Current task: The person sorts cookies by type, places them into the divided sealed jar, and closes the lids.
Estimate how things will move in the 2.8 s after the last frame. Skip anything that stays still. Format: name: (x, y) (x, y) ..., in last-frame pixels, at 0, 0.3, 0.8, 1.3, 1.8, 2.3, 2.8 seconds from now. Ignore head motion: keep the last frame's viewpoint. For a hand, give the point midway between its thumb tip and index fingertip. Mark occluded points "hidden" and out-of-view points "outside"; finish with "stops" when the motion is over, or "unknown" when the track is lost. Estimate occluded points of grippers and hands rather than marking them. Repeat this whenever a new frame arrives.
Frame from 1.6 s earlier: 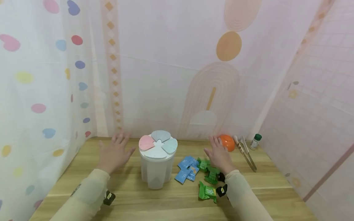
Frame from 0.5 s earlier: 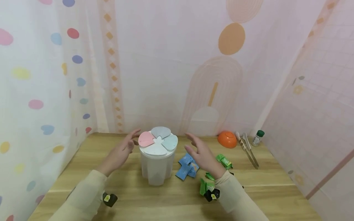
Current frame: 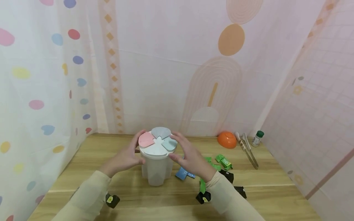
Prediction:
right hand: (161, 145) (156, 150) (156, 149) (157, 146) (158, 145) (160, 139) (161, 138)

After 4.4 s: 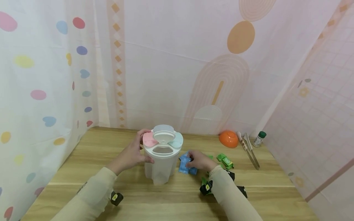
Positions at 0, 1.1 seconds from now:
blue cookie packet: (185, 166) (192, 137)
right hand: (179, 162) (186, 134)

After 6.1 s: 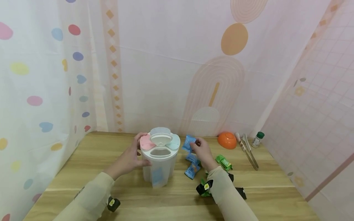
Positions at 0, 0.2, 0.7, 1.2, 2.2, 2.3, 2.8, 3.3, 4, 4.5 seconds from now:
blue cookie packet: (189, 144) (191, 140) (191, 133) (183, 132) (167, 143) (165, 146) (160, 176) (160, 176) (160, 176) hidden
right hand: (183, 143) (185, 138) (185, 131) (178, 130) (165, 140) (161, 141) (161, 143) (168, 140) (183, 141) (180, 155)

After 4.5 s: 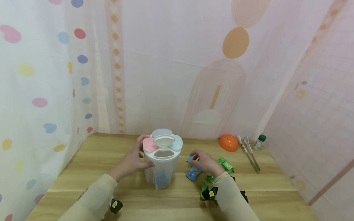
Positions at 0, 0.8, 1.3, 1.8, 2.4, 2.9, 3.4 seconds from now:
blue cookie packet: (193, 174) (192, 174) (191, 161) (190, 146) (192, 141) (185, 142) (169, 146)
right hand: (182, 157) (184, 168) (183, 154) (183, 142) (186, 136) (179, 137) (167, 142)

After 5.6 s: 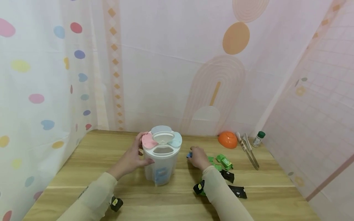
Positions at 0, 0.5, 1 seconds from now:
right hand: (181, 153) (181, 152) (179, 145)

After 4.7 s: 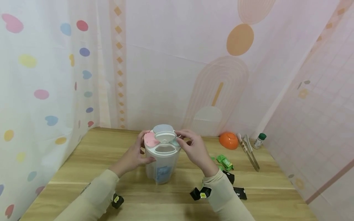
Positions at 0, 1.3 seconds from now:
left hand: (146, 145) (153, 151)
right hand: (167, 136) (168, 147)

